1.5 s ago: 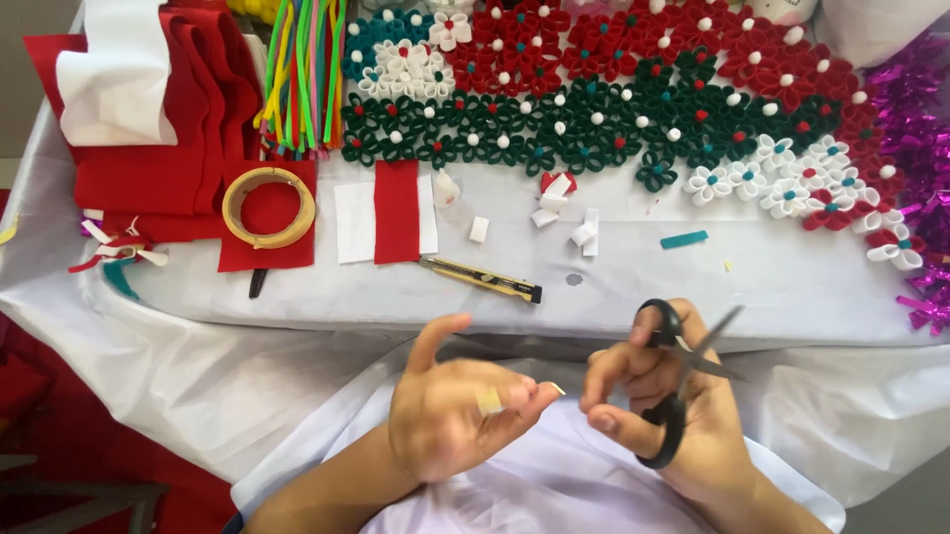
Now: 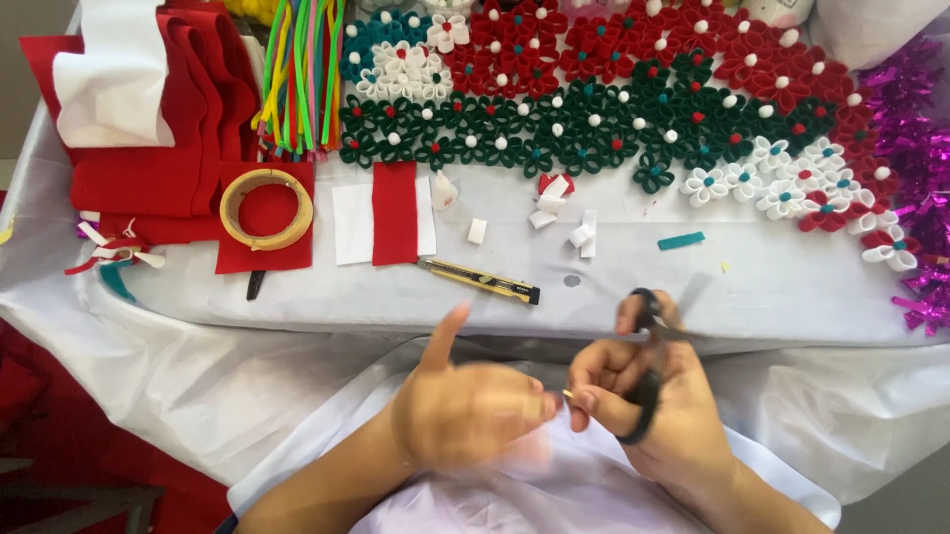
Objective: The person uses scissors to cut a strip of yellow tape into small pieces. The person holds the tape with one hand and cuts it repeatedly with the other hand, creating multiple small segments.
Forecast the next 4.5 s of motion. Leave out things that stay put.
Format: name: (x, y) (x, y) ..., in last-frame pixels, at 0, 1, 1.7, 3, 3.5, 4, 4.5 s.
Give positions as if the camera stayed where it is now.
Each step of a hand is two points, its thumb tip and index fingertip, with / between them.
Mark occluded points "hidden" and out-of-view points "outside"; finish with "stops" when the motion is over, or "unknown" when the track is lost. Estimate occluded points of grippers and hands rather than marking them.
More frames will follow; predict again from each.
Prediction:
black-handled scissors: (653, 353) (676, 414) (647, 399) (587, 417) (589, 409) (592, 416) (598, 420)
strip of yellow tape: hidden (542, 473) (522, 452) (514, 414) (465, 489) (466, 495) (472, 500)
row of small yellow tape pieces: hidden (582, 353) (549, 327) (481, 274) (560, 347) (563, 356) (570, 359)
left hand: (548, 425)/(549, 431) (550, 532)/(584, 332) (540, 467)/(552, 303) (516, 383)/(475, 258) (504, 479)/(572, 330) (507, 486)/(576, 338) (514, 491)/(580, 342)
right hand: (574, 394)/(627, 339) (578, 389)/(664, 365) (583, 423)/(623, 373) (561, 453)/(646, 426) (559, 448)/(648, 422) (565, 459)/(650, 429) (573, 469)/(655, 434)

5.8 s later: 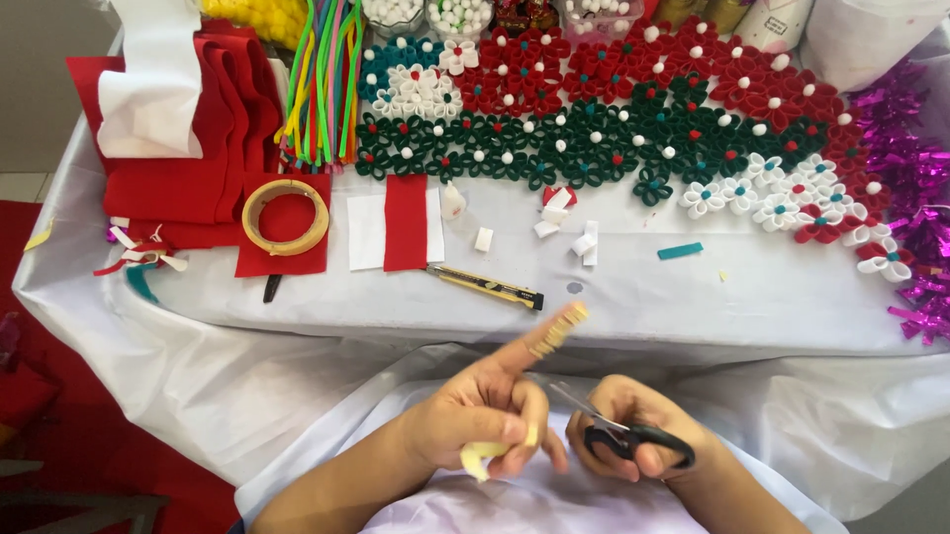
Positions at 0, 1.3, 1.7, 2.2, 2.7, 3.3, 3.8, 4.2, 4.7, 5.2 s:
black-handled scissors: (616, 432) (612, 413) (607, 413) (605, 413) (618, 403) (593, 412) (593, 423) (620, 435) (606, 419) (603, 417)
strip of yellow tape: (482, 451) (531, 410) (535, 424) (534, 427) (525, 438) (482, 483) (474, 484) (520, 423) (533, 438) (533, 437)
row of small yellow tape pieces: (558, 331) (489, 280) (497, 285) (506, 285) (511, 285) (565, 341) (568, 351) (512, 301) hidden hidden
left hand: (530, 426)/(569, 308) (536, 381)/(479, 266) (539, 386)/(488, 270) (538, 389)/(499, 272) (542, 390)/(510, 268) (538, 460)/(575, 320) (530, 466)/(580, 337) (535, 412)/(511, 276) (541, 393)/(504, 283) (540, 396)/(517, 289)
right hand: (644, 462)/(630, 468) (591, 451)/(663, 425) (582, 444)/(663, 425) (581, 444)/(663, 421) (593, 433)/(682, 415) (572, 440)/(653, 418) (600, 454)/(620, 451) (604, 468)/(644, 435) (585, 458)/(662, 427) (584, 453)/(667, 424)

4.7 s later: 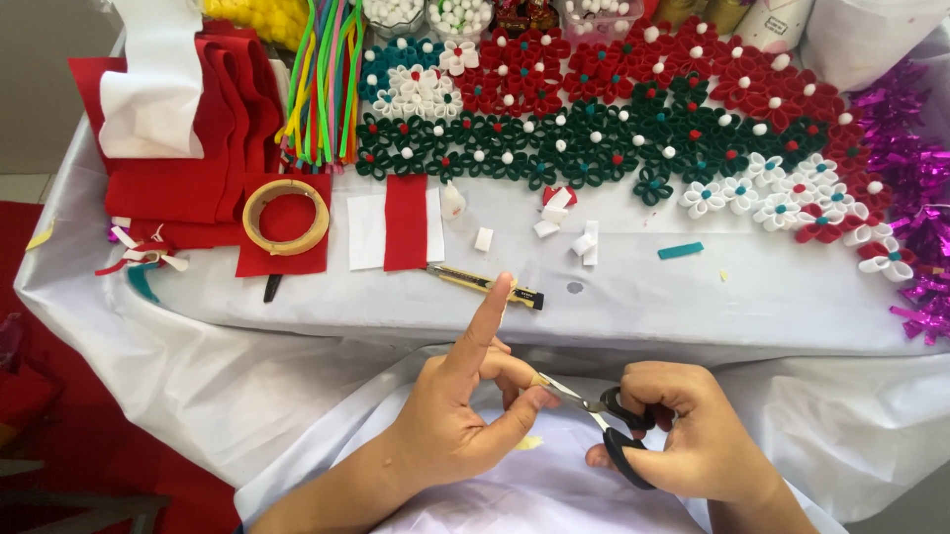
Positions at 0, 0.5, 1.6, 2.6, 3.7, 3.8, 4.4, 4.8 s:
black-handled scissors: (604, 418) (601, 417) (583, 414) (614, 414) (606, 394) (606, 395) (604, 393) (584, 411)
strip of yellow tape: (530, 436) (530, 436) (472, 491) (513, 425) (524, 416) (525, 422) (526, 421) (485, 479)
row of small yellow tape pieces: hidden hidden (548, 337) (484, 287) hidden hidden hidden (547, 325)
left hand: (538, 392)/(502, 282) (538, 394)/(514, 288) (531, 471)/(559, 310) (534, 385)/(481, 263) (533, 367)/(498, 267) (534, 369)/(500, 270) (534, 369)/(495, 265) (538, 452)/(557, 300)
right hand: (583, 457)/(660, 426) (582, 452)/(665, 424) (562, 444)/(644, 423) (597, 454)/(656, 419) (589, 426)/(664, 406) (587, 424)/(663, 406) (593, 417)/(672, 403) (562, 438)/(642, 414)

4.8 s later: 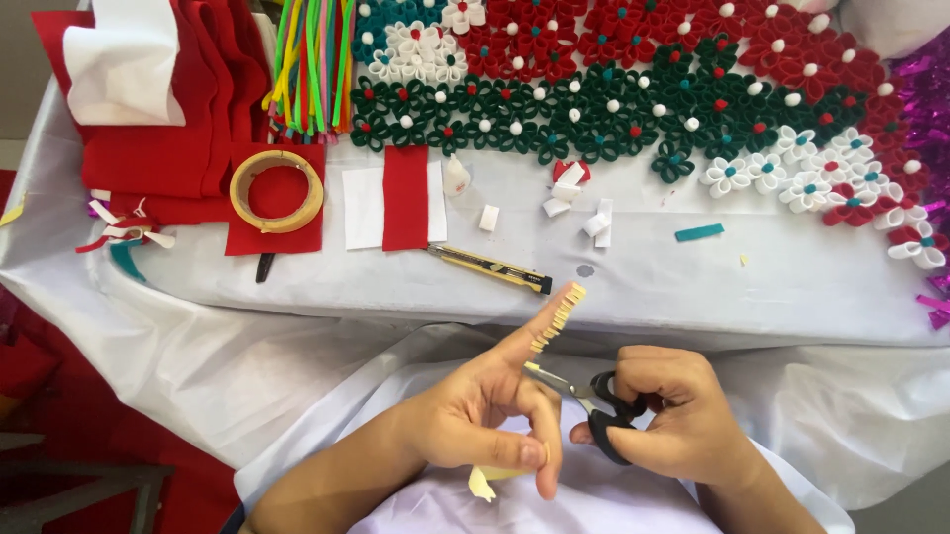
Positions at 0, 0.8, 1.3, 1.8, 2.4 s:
black-handled scissors: (594, 403) (602, 413) (668, 385) (787, 301) (752, 283)
strip of yellow tape: (490, 476) (476, 484) (500, 397) (263, 215) (283, 190)
row of small yellow tape pieces: (560, 317) (573, 341) hidden hidden hidden
left hand: (548, 455)/(570, 289) (539, 474)/(592, 314) (503, 357)/(464, 235) (272, 205)/(126, 146) (268, 193)/(166, 138)
right hand: (570, 431)/(655, 410) (583, 446)/(649, 415) (664, 390)/(663, 372) (778, 326)/(828, 331) (763, 310)/(789, 304)

